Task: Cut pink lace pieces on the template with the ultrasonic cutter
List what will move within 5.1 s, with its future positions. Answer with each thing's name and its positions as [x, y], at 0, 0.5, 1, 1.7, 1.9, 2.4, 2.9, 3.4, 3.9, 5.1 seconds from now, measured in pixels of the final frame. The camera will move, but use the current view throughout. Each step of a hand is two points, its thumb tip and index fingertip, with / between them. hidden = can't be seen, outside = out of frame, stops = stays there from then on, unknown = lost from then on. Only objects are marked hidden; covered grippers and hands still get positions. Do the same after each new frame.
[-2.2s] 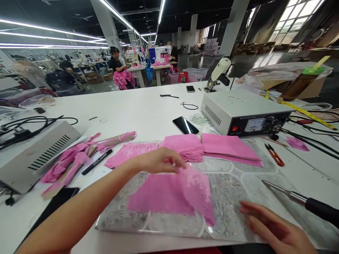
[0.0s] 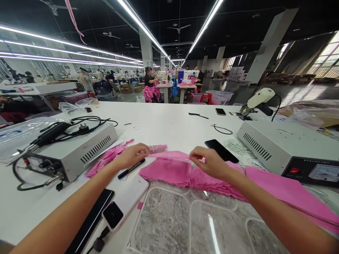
pink lace piece: [171, 156] [171, 168] [161, 165] stops
pink lace piece: hidden hidden hidden [213, 167] [213, 167] [217, 165] [205, 236] [205, 230] stops
left hand: [149, 154]/[148, 158] [155, 170]/[154, 174] [206, 178]/[204, 173] [204, 173]/[202, 167] [206, 171]/[203, 165] [205, 165]/[205, 169] [173, 226]/[174, 235] [202, 182]/[200, 176] [201, 181]/[200, 175] [214, 178]/[207, 177]
right hand: [193, 158]/[192, 163] [206, 174]/[200, 175] [228, 183]/[221, 178] [230, 180]/[223, 179] [225, 178]/[223, 179] [236, 174]/[229, 173] outside [214, 180]/[208, 179] [207, 178]/[203, 180] [230, 154]/[229, 160]

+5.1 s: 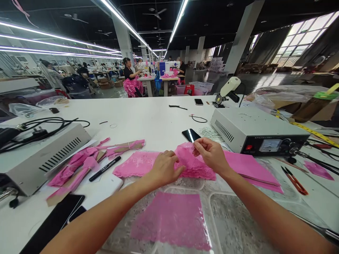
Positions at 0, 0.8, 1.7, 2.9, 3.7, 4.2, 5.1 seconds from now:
pink lace piece: [186, 152] [261, 206] [288, 232] [288, 232] [288, 232] hidden hidden
plain pink mesh piece: hidden hidden hidden [232, 158] [255, 213] [257, 222] [253, 221]
left hand: [184, 166]/[179, 165] [219, 208]/[220, 213] [229, 166]/[227, 160] [227, 166]/[224, 161] [227, 219]/[229, 230] [230, 226]/[231, 238] [227, 227]/[224, 234]
right hand: [192, 142]/[194, 147] [287, 213]/[289, 227] [244, 169]/[239, 169] [244, 167]/[238, 170] [287, 231]/[272, 226] [301, 231]/[291, 229] [290, 226]/[295, 236]

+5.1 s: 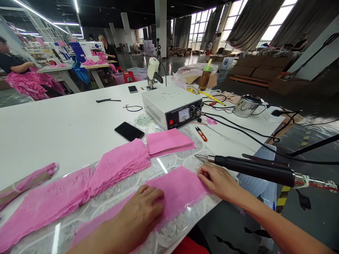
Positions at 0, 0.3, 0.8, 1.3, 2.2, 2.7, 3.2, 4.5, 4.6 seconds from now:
plain pink mesh piece: [179, 190] [179, 190] [177, 202] [175, 202] [174, 197] [174, 197] [176, 195] [186, 192] [188, 193]
plain pink mesh piece: hidden hidden hidden [180, 187] [122, 234] [121, 236] [120, 238] [118, 242] [118, 242]
left hand: [160, 212]/[157, 224] [160, 212]/[157, 224] [187, 182]/[198, 173] [177, 181]/[184, 185] outside outside [88, 246]/[101, 246] [170, 212]/[184, 194] [176, 207]/[189, 191]
right hand: [201, 174]/[203, 179] [201, 173]/[205, 180] [201, 175]/[202, 181] [199, 188]/[200, 192] [151, 230]/[148, 240] [148, 233]/[147, 246] [199, 187]/[198, 190] [221, 196]/[215, 190] [221, 195]/[214, 190]

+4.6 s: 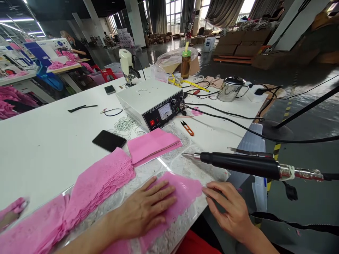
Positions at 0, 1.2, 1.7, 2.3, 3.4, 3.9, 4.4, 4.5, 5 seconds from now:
black ultrasonic cutter handpiece: [245, 164] [237, 157] [299, 183] [297, 193] hidden hidden [196, 232] [191, 237] [176, 252]
left hand: [165, 220]/[177, 199] [161, 216]/[173, 204] [159, 217]/[173, 205] [160, 217]/[174, 207] [151, 219]/[162, 205] [150, 233]/[157, 209] [151, 236]/[157, 209] stops
right hand: [210, 194]/[203, 191] [218, 152]/[222, 144] [282, 171]/[267, 165] [270, 185]/[258, 178] unknown

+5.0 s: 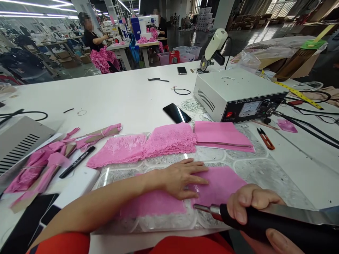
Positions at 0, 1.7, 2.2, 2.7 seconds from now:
black ultrasonic cutter handpiece: [273, 226] [259, 228] [254, 227] [255, 225]
left hand: [198, 198]/[208, 185] [175, 212]/[184, 204] [177, 211]/[186, 196] [178, 210]/[186, 195]
right hand: [270, 226]/[259, 210] [270, 237]/[254, 213] [263, 236]/[248, 214] [266, 234]/[251, 212]

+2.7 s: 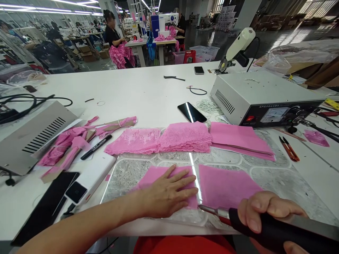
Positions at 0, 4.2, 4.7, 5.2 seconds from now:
black ultrasonic cutter handpiece: [280, 229] hidden hidden [176, 197]
left hand: [189, 205]/[197, 192] [171, 192]/[180, 182] [118, 198]/[134, 193] [118, 200]/[134, 201]

